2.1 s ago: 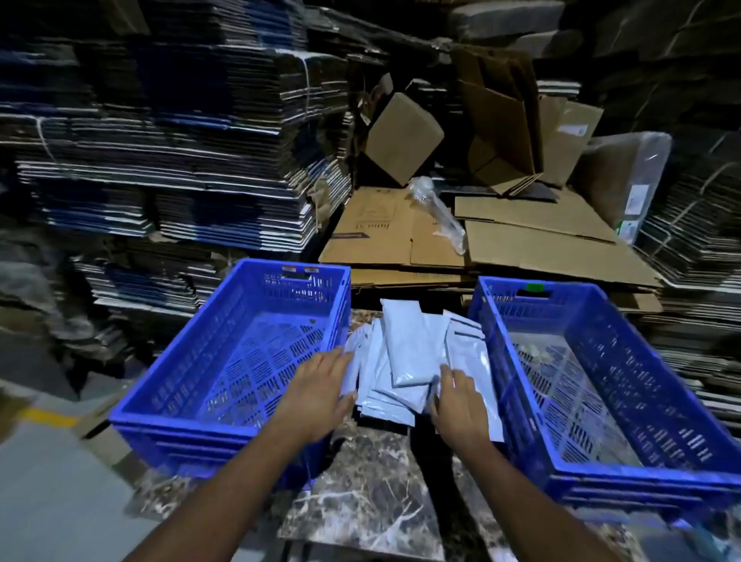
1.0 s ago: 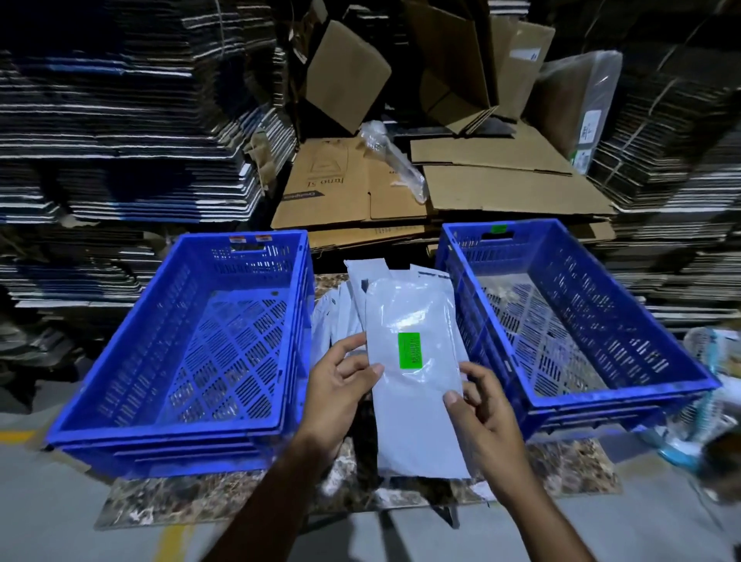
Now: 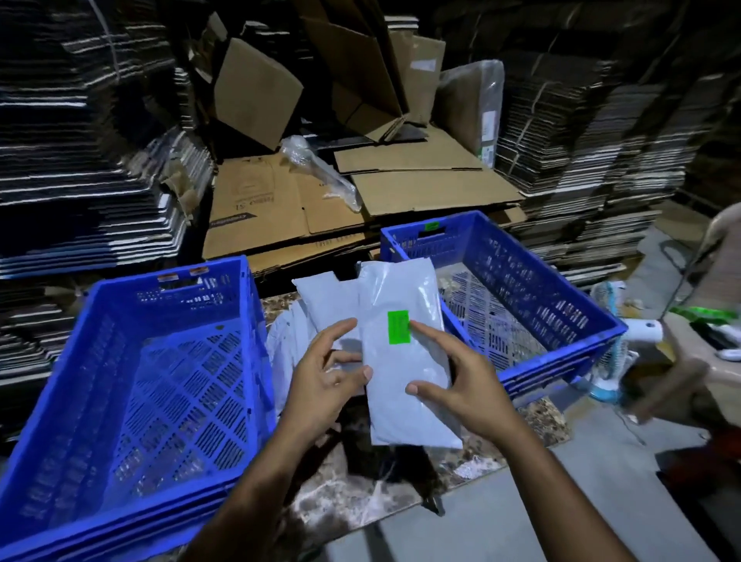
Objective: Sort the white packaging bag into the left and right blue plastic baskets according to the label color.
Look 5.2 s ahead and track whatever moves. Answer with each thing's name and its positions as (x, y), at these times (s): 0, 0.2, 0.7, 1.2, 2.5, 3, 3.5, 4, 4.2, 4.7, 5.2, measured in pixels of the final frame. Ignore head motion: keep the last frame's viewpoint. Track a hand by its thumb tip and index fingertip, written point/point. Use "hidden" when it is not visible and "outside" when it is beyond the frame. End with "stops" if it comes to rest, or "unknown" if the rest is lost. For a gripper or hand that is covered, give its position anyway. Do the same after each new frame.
white bag with green label: (405, 351) (478, 288) (518, 356) stops
white bag with orange label: (323, 301) (323, 301) (323, 301) (323, 301) (366, 365) (355, 362) (357, 347) (293, 361) (191, 330) (195, 468) (168, 477)
left hand: (370, 369)/(359, 324) (396, 336)/(390, 302) (454, 313)/(436, 288) (433, 317)/(416, 292) (337, 369)/(319, 352) (316, 356)/(312, 335) (358, 379)/(336, 336) (265, 368)/(237, 335) (152, 348)/(139, 310) (146, 474)/(187, 454) (225, 403)/(228, 377)
right hand: (405, 386)/(412, 322) (479, 318)/(486, 270) (520, 339)/(509, 348) (486, 301)/(472, 300) (391, 402)/(406, 396) (374, 349)/(370, 340) (382, 359)/(375, 328) (318, 376)/(306, 343) (278, 377)/(265, 354) (238, 432)/(241, 386) (324, 366)/(343, 345)

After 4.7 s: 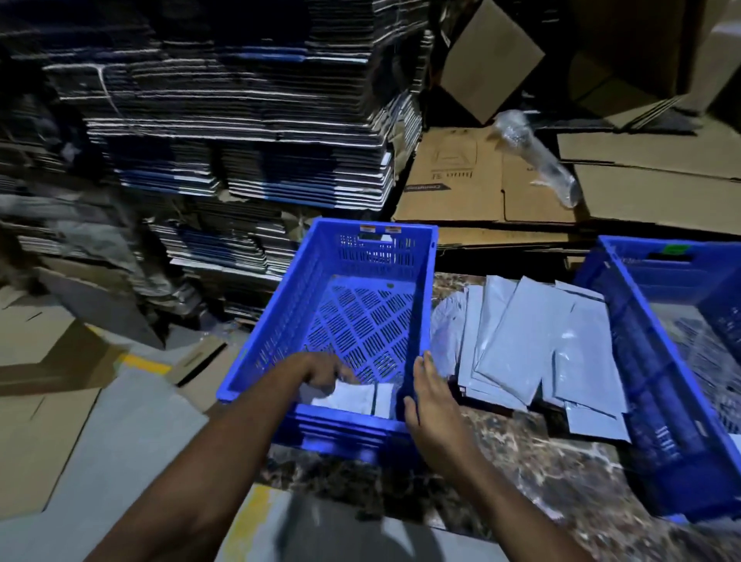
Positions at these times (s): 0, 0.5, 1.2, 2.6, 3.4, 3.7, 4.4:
white bag with orange label: (351, 399) (331, 395) stops
white bag with green label: (521, 340) (521, 340) (541, 340) (625, 379) outside outside outside
white bag with green label: hidden hidden hidden hidden (539, 333) (539, 333) (518, 334)
left hand: (321, 386)/(350, 385) (402, 360)/(408, 338) (434, 384)/(456, 367) (566, 396)/(558, 365) (718, 406)/(699, 361) (716, 409)/(694, 362) (487, 343)/(466, 328)
right hand: (408, 392)/(419, 351) (496, 365)/(519, 351) (501, 362)/(520, 373) (678, 359)/(632, 331) outside outside (693, 404)/(679, 383)

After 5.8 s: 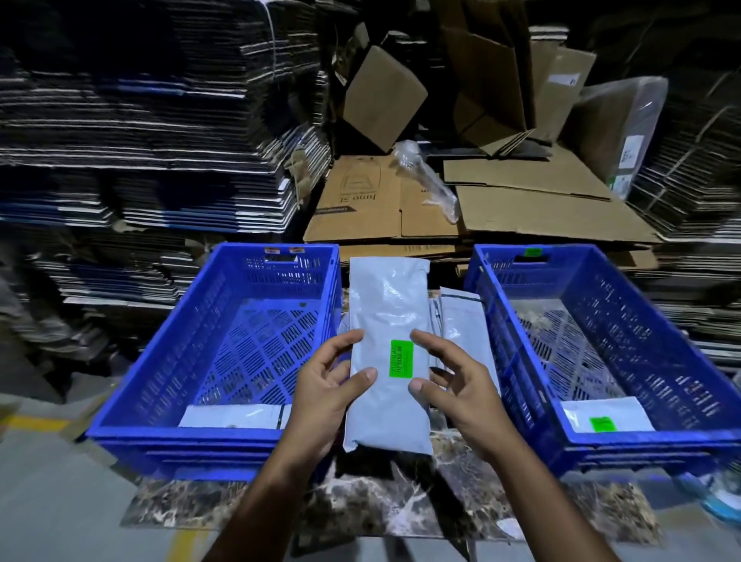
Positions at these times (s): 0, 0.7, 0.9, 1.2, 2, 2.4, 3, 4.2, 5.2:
white bag with green label: (388, 353) (512, 324) (586, 313) (626, 366) (611, 411) (611, 411) (611, 411) (611, 411) hidden
white bag with green label: hidden (398, 346) (398, 346) (398, 346) (398, 346) (394, 349) (397, 340) (426, 358) (600, 401)
left hand: (372, 376)/(363, 341) (465, 378)/(461, 345) (523, 376)/(520, 346) (572, 402)/(551, 352) (504, 389)/(493, 360) (379, 362)/(356, 356) (370, 347)/(359, 357) (410, 380)/(406, 353) (570, 401)/(551, 351)
right hand: (415, 375)/(411, 336) (536, 352)/(532, 322) (627, 337)/(605, 312) (646, 359)/(606, 350) (600, 354)/(582, 341) (472, 411)/(462, 408) (418, 354)/(417, 347) (450, 377)/(462, 342) (625, 378)/(597, 368)

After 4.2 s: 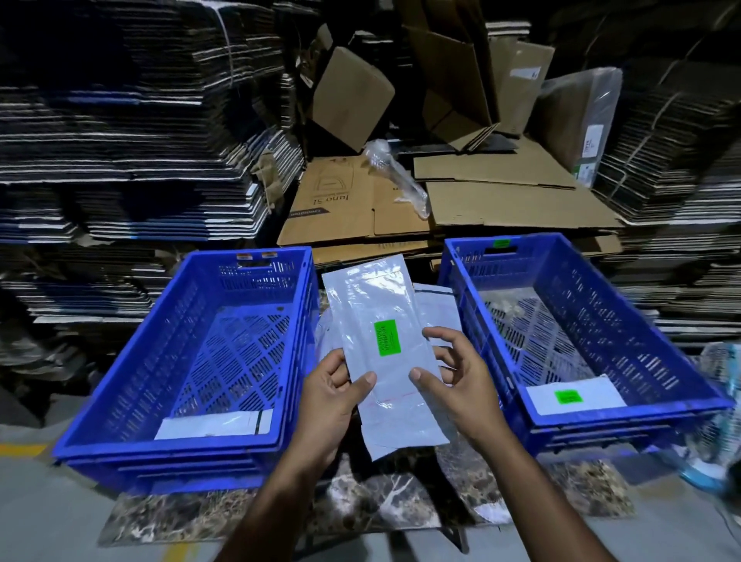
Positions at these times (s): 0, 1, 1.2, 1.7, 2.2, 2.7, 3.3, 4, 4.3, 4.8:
white bag with green label: (386, 353) (567, 383) (559, 404) (580, 394) stops
white bag with green label: hidden (373, 346) (373, 346) (373, 346) (368, 350) (354, 347) (377, 339) (373, 366) (396, 363) (556, 305)
left hand: (374, 376)/(369, 350) (534, 386)/(516, 338) (536, 385)/(517, 338) (409, 368)/(404, 354) (351, 366)/(346, 373) (331, 341)/(331, 348) (354, 358)/(351, 338) (353, 377)/(343, 345) (379, 382)/(371, 349) (503, 370)/(495, 339)
right hand: (412, 370)/(422, 335) (590, 359)/(565, 351) (589, 386)/(559, 384) (539, 337)/(527, 331) (448, 389)/(439, 380) (416, 386)/(408, 381) (395, 347)/(392, 333) (411, 362)/(398, 352) (421, 376)/(423, 345) (596, 311)/(571, 284)

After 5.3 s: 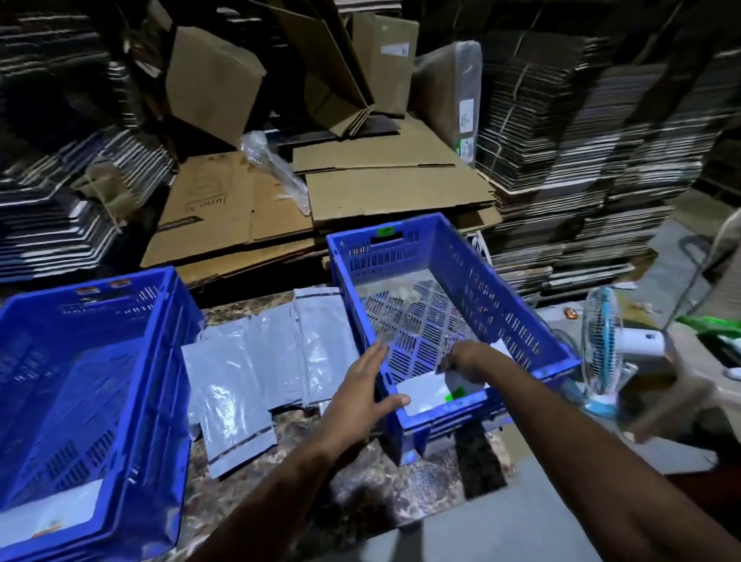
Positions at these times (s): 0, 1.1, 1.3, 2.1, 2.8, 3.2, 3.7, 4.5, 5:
white bag with green label: (452, 385) (468, 375) stops
white bag with orange label: (228, 400) (220, 373) (202, 386) (119, 444) outside (36, 511) outside stops
white bag with orange label: (326, 342) (326, 342) (326, 342) (326, 342) (326, 342) (326, 342) (326, 342) (301, 325) (195, 421)
left hand: (411, 394)/(387, 340) (209, 390)/(203, 394) (193, 389)/(184, 378) (149, 456)/(134, 412) outside outside/(40, 499) (98, 425)/(109, 396) (163, 444)/(147, 393) (190, 430)/(181, 395)
right hand: (464, 369)/(443, 367) (320, 390)/(306, 386) (265, 393)/(268, 366) (199, 421)/(188, 396) (67, 511)/(92, 445) (59, 523)/(104, 444) (150, 453)/(169, 411) (316, 343)/(317, 337) (246, 396)/(242, 405)

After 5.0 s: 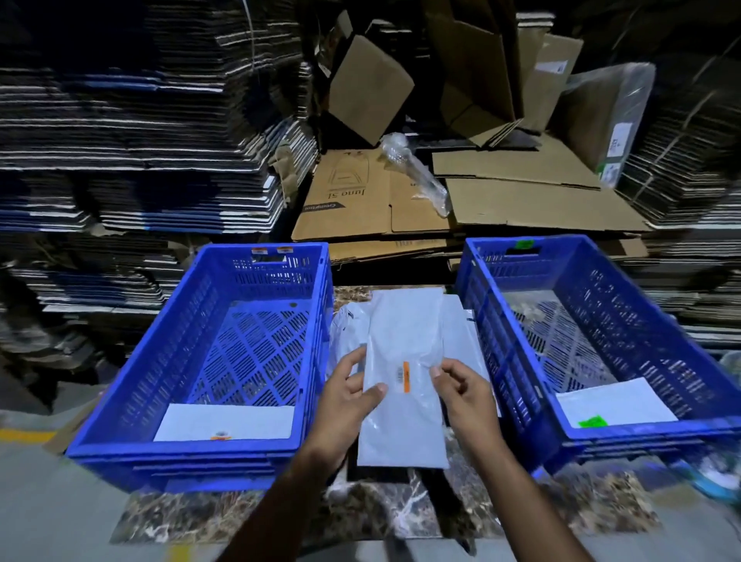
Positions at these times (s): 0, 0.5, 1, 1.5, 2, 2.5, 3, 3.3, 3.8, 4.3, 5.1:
white bag with orange label: (404, 377) (416, 383) (426, 368) (316, 377) (181, 377) (221, 424) stops
white bag with orange label: hidden hidden hidden (453, 344) (453, 344) (453, 344) (449, 333) (448, 335) (415, 384) (434, 391) (305, 320)
left hand: (385, 384)/(375, 353) (384, 376)/(342, 333) (369, 382)/(365, 362) (291, 356)/(287, 317) (199, 341)/(204, 344) (234, 386)/(238, 363) (326, 380)/(314, 345) (325, 373)/(318, 343) (390, 379)/(375, 345) (408, 394)/(398, 364) (271, 320)/(300, 293)
right hand: (432, 367)/(424, 375) (450, 373)/(434, 364) (478, 356)/(487, 319) (367, 351)/(362, 329) (279, 415)/(304, 367) (309, 398)/(319, 371) (443, 360)/(454, 365) (465, 345)/(459, 343) (440, 399)/(453, 358) (451, 405)/(451, 373) (361, 405)/(354, 378)

